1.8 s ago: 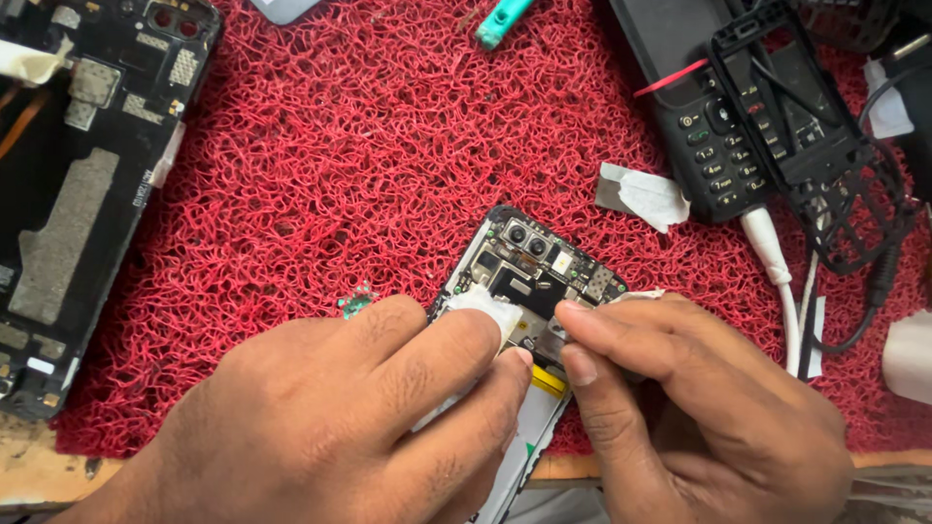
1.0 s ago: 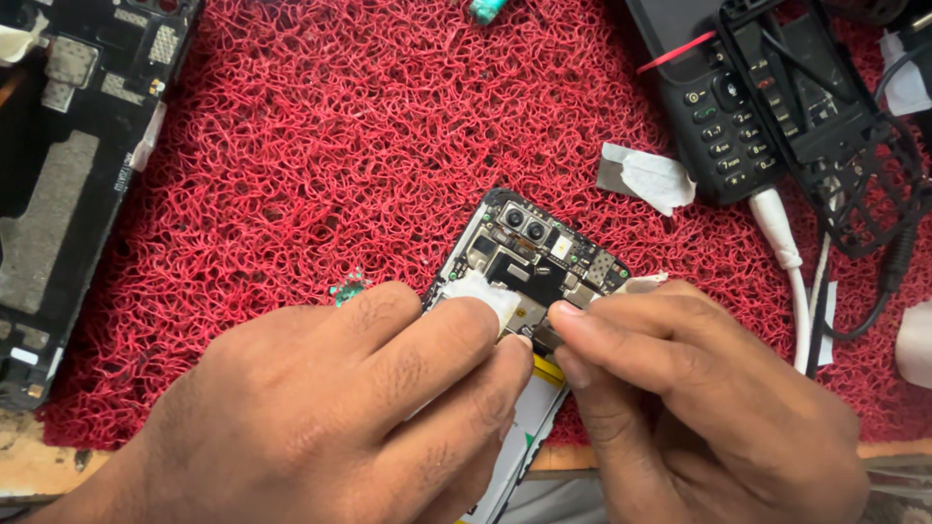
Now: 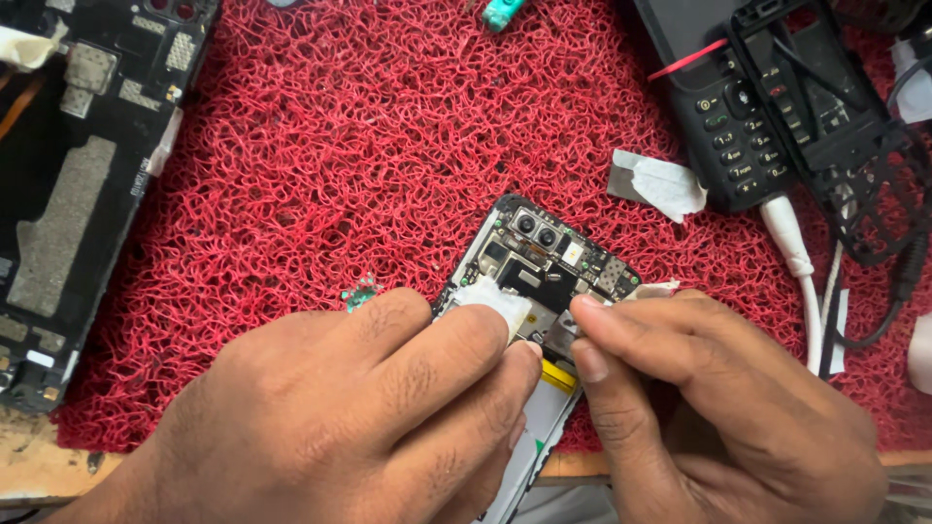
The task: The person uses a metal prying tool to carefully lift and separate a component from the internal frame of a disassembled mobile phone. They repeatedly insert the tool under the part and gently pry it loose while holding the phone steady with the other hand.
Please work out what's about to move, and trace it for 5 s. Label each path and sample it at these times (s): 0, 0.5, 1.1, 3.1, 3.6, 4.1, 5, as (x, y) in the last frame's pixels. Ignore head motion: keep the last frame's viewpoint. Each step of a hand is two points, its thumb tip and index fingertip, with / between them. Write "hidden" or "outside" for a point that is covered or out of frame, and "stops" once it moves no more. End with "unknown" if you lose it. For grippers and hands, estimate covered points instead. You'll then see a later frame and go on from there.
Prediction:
opened smartphone with exposed board and battery: (527, 332) (529, 331) (530, 333) (511, 223) (517, 183) (525, 129) (534, 166)
left hand: (487, 430)/(508, 356) (494, 429)/(509, 356) (482, 428)/(512, 354) (478, 265)/(474, 246) unknown
right hand: (580, 337)/(589, 298) (583, 341)/(590, 304) (579, 336)/(586, 301) (539, 240)/(546, 216) unknown

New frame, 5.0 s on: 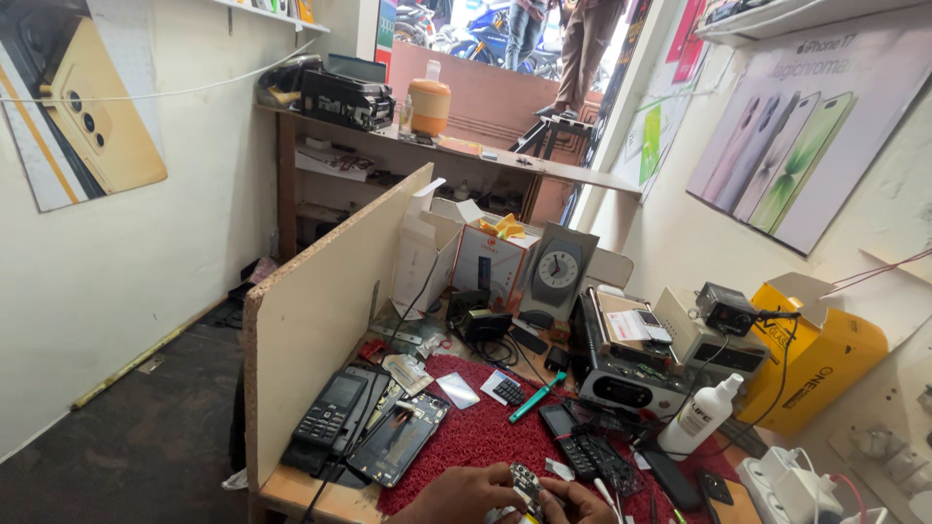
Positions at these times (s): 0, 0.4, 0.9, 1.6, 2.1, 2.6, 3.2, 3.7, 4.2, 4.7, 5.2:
opened smartphone with exposed board and battery: (524, 495) (525, 500) (526, 505) (523, 506) (524, 510) stops
right hand: (534, 479)/(534, 468) (536, 484)/(536, 474) (539, 487)/(538, 474) (540, 487)/(539, 473) (543, 492)/(543, 479) stops

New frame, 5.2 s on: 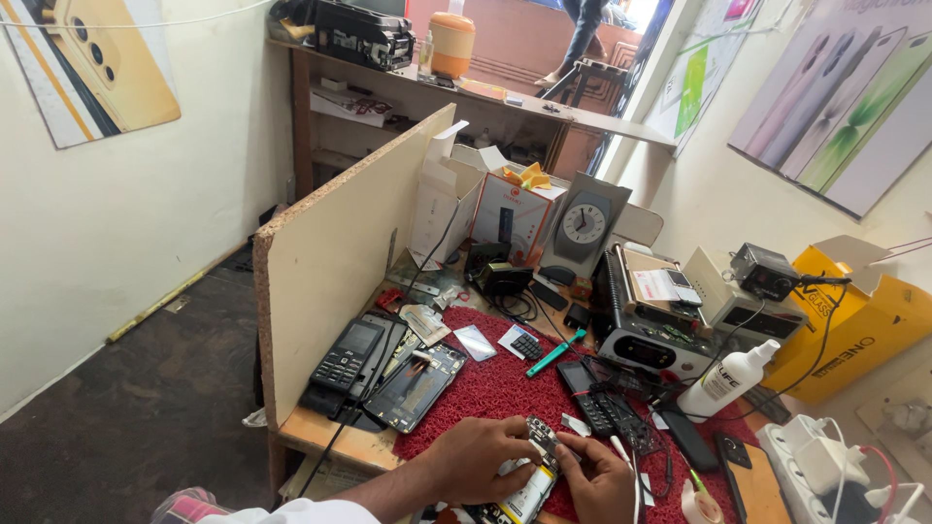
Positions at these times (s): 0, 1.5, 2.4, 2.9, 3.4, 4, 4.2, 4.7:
opened smartphone with exposed board and battery: (536, 464) (536, 464) (532, 467) (524, 480) (527, 485) (533, 479) stops
left hand: (531, 473)/(536, 461) (532, 474)/(535, 464) (531, 473)/(536, 463) (519, 487)/(526, 474) (517, 510)/(526, 486) (524, 517)/(534, 480) stops
right hand: (559, 448)/(561, 434) (561, 446)/(563, 432) (559, 451)/(561, 436) (555, 459)/(555, 445) (554, 488)/(555, 468) (557, 496)/(561, 474) stops

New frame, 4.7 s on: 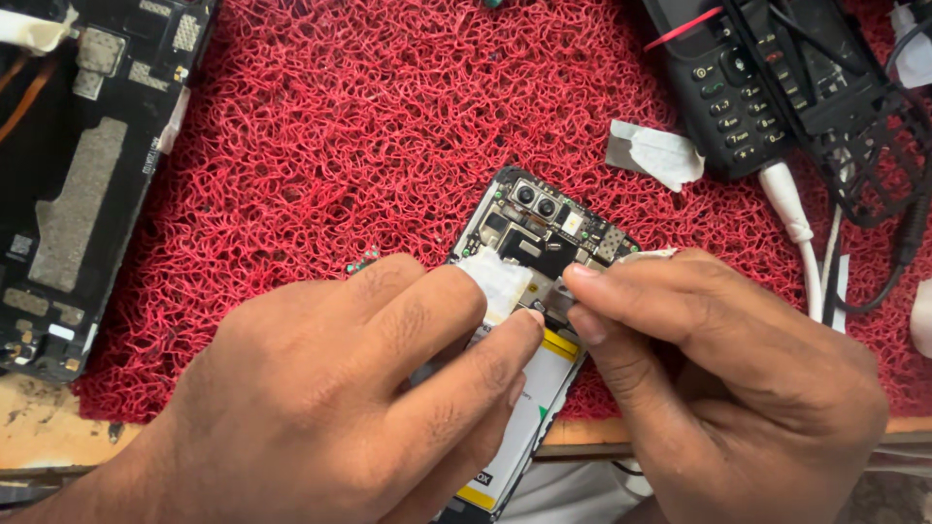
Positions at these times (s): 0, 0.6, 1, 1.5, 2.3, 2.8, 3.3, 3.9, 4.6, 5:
thin metal prying blade: (564, 300) (562, 314) (568, 299) (565, 301) (553, 321) (564, 310) (559, 311) (567, 311) (557, 322) (562, 320)
right hand: (576, 307)/(592, 269) (573, 324)/(584, 285) (584, 307)/(594, 271) (579, 305)/(593, 272) (563, 340)/(569, 300) (572, 327)/(581, 287) (570, 338)/(574, 289) (576, 332)/(585, 293) (563, 354)/(573, 312) (566, 349)/(583, 311)

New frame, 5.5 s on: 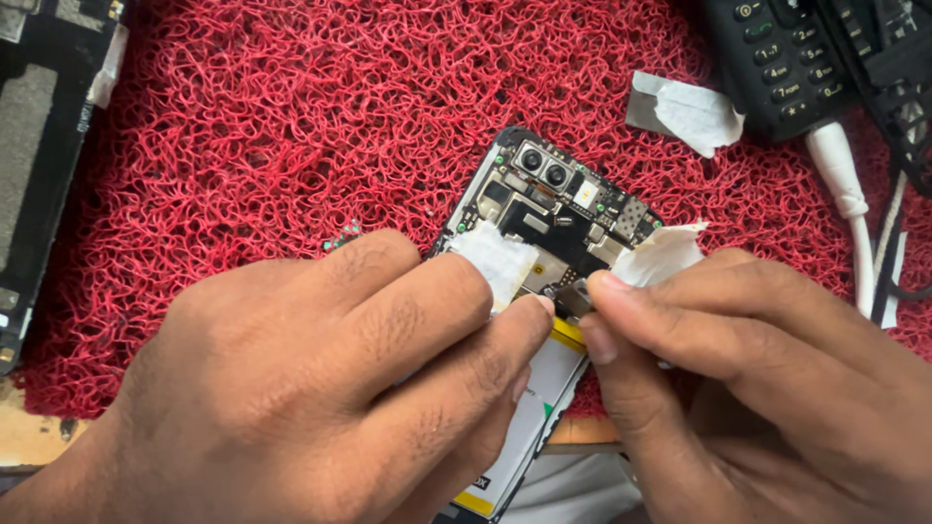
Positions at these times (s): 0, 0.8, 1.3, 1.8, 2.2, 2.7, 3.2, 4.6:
right hand: (583, 334)/(601, 293) (596, 312)/(614, 275) (592, 323)/(609, 293) (591, 315)/(611, 284) (589, 327)/(608, 290) (602, 310)/(625, 276) (599, 314)/(620, 279) (583, 329)/(610, 302)

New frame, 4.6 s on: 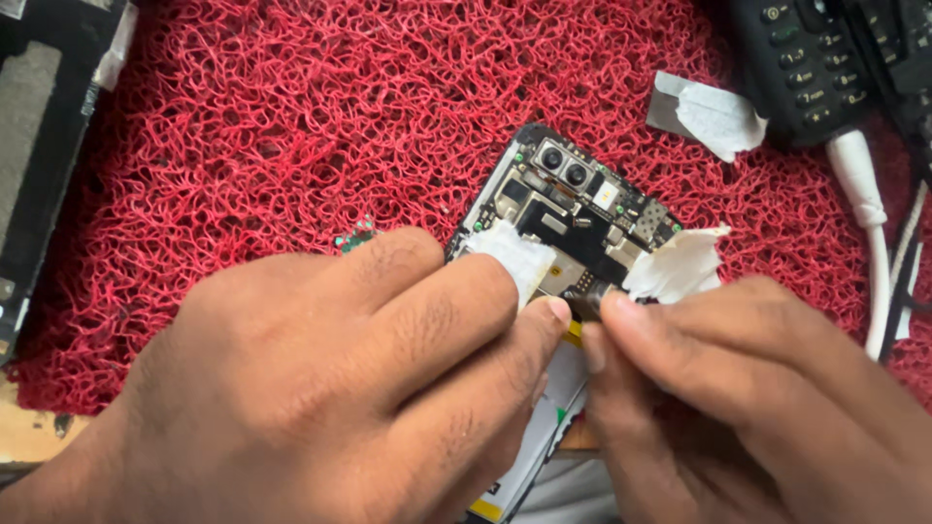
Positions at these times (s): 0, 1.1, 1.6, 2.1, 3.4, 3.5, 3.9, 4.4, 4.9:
thin metal prying blade: (593, 303) (620, 329) (623, 323) (648, 329) (614, 304) (611, 304) (598, 306) (627, 307) (618, 301)
left hand: (501, 400)/(531, 308) (512, 388)/(528, 314) (520, 384)/(529, 318) (511, 391)/(533, 313) (508, 395)/(536, 300) (510, 393)/(535, 302) (504, 407)/(534, 305) (510, 400)/(536, 312) (507, 398)/(534, 310)
right hand: (589, 332)/(619, 305) (602, 364)/(596, 324) (610, 345)/(649, 324) (618, 333)/(692, 309) (616, 324)/(644, 292) (613, 327)/(637, 294) (601, 331)/(624, 303) (611, 318)/(636, 291) (615, 321)/(634, 289)

